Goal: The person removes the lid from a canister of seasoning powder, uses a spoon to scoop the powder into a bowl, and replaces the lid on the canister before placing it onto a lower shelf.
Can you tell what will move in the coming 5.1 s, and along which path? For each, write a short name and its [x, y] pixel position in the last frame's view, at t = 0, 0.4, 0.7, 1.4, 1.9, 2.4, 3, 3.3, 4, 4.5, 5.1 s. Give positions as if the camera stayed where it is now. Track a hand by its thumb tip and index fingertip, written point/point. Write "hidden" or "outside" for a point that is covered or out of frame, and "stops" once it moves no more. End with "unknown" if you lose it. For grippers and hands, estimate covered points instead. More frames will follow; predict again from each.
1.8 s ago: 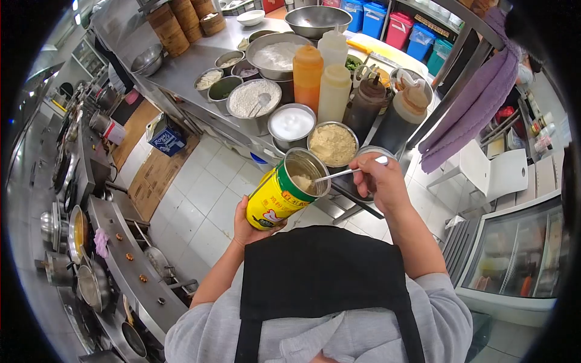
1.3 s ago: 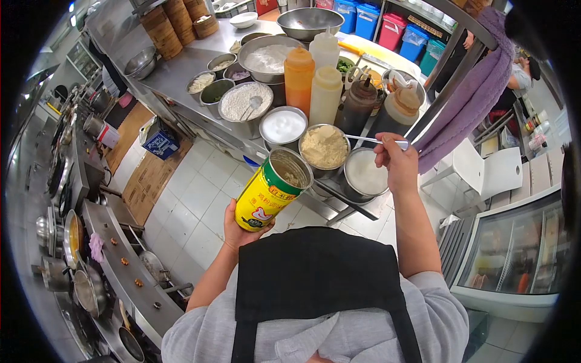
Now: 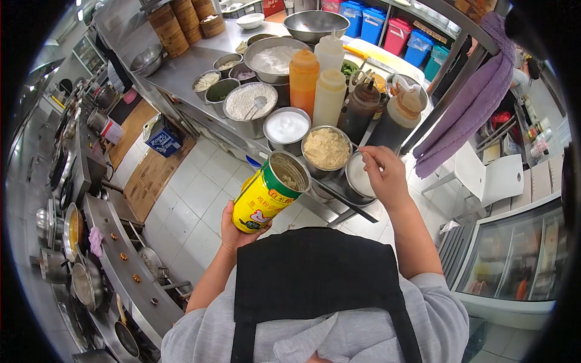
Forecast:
yellow and green seasoning canister: [269, 193] [268, 192] [269, 192] [280, 200] [280, 196] [276, 193] [274, 194] [272, 194] [271, 194] [281, 200] [275, 193]
long metal spoon: [355, 150] [343, 155] [343, 156] [317, 207] [344, 178] [363, 155] [357, 151] [351, 148] [356, 146] [318, 203] [351, 170]
right hand: [365, 155]/[363, 148] [353, 171]/[349, 162] [353, 170]/[349, 162] [330, 207]/[325, 206] [368, 164]/[359, 170] [387, 147]/[379, 150] [367, 141]/[364, 145] [359, 138]/[358, 142] [369, 146]/[368, 143] [319, 200]/[315, 204] [382, 158]/[373, 160]

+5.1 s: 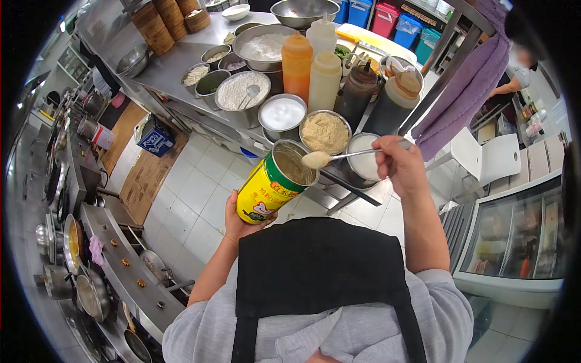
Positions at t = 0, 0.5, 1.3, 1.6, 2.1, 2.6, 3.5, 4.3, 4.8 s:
long metal spoon: [354, 153] [376, 131] [357, 128] [354, 124] [357, 125] [360, 126] [332, 180] [368, 136] [360, 129]
right hand: [384, 139]/[375, 142] [398, 124]/[391, 125] [366, 120]/[363, 124] [362, 120]/[363, 119] [365, 122]/[366, 119] [372, 129]/[372, 125] [342, 164]/[337, 172] [388, 124]/[381, 128] [374, 112]/[369, 117]

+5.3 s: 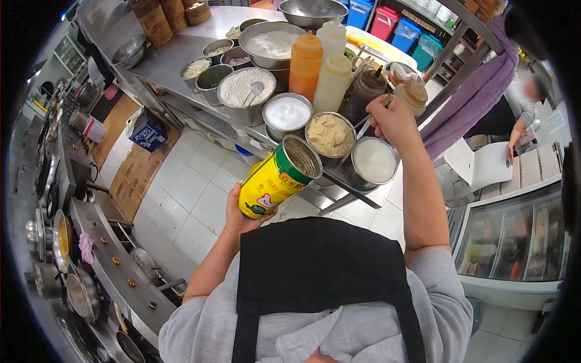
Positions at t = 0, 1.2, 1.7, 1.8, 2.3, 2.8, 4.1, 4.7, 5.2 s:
yellow and green seasoning canister: [278, 178] [277, 181] [276, 183] [277, 188] [284, 206] [291, 195] [280, 178] stops
long metal spoon: [365, 128] [366, 132] [374, 141] [360, 167] [325, 216] [349, 184] [355, 158] [370, 126] [365, 130]
round yellow plastic lid: hidden hidden hidden hidden [281, 168] [273, 170] [258, 164] [258, 169] [256, 169]
left hand: [237, 180]/[267, 179] [233, 185]/[265, 182] [231, 188]/[267, 184] [233, 189]/[266, 184] [239, 192]/[263, 175] [246, 198]/[258, 173] [236, 185]/[258, 170] [234, 187]/[265, 182] [233, 187]/[263, 181]
right hand: [372, 101]/[368, 108] [375, 123]/[374, 124] [407, 132]/[397, 135] [396, 152]/[385, 158] [338, 219]/[333, 215] [369, 166]/[360, 172] [385, 145]/[376, 148] [393, 122]/[384, 122] [386, 125]/[379, 126]

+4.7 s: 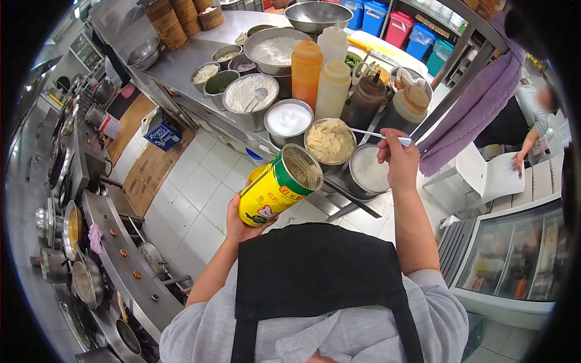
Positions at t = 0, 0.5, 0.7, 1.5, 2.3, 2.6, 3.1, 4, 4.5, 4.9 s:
long metal spoon: [369, 133] [363, 137] [363, 136] [355, 152] [348, 146] [342, 154] [354, 139] [356, 147] [348, 156] [351, 149]
left hand: [233, 190]/[264, 186] [232, 190]/[262, 185] [235, 191]/[256, 178] stops
right hand: [391, 129]/[383, 129] [384, 132]/[378, 134] [383, 133]/[376, 134] [364, 155]/[362, 148] [356, 169]/[353, 156] [352, 177]/[343, 166] [362, 155]/[360, 146] [361, 164]/[359, 154] [349, 181]/[346, 168] [356, 168]/[355, 157]

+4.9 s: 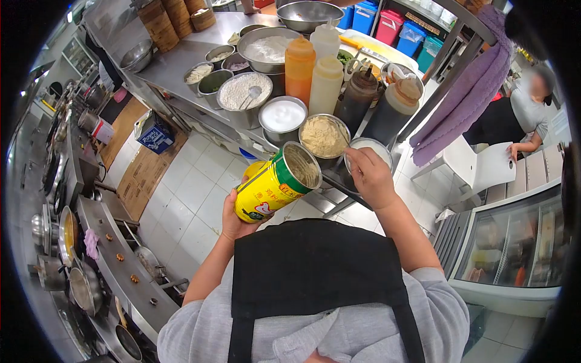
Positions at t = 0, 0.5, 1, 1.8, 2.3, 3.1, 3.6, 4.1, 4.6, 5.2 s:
yellow and green seasoning canister: [277, 182] [277, 184] [276, 183] [273, 183] [274, 182] [280, 215] [303, 249] [297, 235] [298, 209] [255, 226]
long metal spoon: [345, 141] [335, 146] [345, 147] [341, 141] [365, 147] [269, 198] [329, 273] [329, 273] [385, 167] [391, 168]
round yellow plastic lid: [253, 170] [253, 170] [253, 170] hidden hidden [316, 200] hidden hidden hidden [303, 210]
left hand: [232, 187]/[253, 174] [232, 188]/[253, 176] [232, 187]/[254, 176] [233, 186]/[264, 184] [233, 186]/[264, 182] [261, 220]/[289, 208] [261, 244]/[295, 233] [253, 244]/[284, 233] [266, 215]/[294, 205] [251, 213]/[274, 207]
right hand: [351, 159]/[350, 148] [341, 170]/[336, 156] [351, 169]/[348, 158] [353, 172]/[349, 158] [401, 154]/[387, 153] [387, 175]/[370, 151] [352, 260]/[336, 234] [344, 285]/[336, 285] [397, 168]/[398, 164] [323, 212]/[320, 167]

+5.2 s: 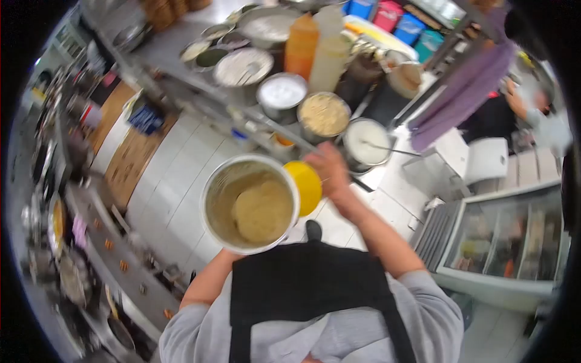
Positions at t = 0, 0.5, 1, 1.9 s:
yellow and green seasoning canister: [251, 204] [248, 194] [250, 213] [265, 202]
round yellow plastic lid: [303, 188] [316, 187] [260, 202] [278, 195]
left hand: [248, 190]/[272, 185] [214, 187]/[254, 188] [224, 200]/[250, 191] [249, 218]/[244, 220]
right hand: [326, 189]/[320, 144] [331, 190]/[321, 129] [259, 231]/[231, 196] [269, 202]/[273, 186]

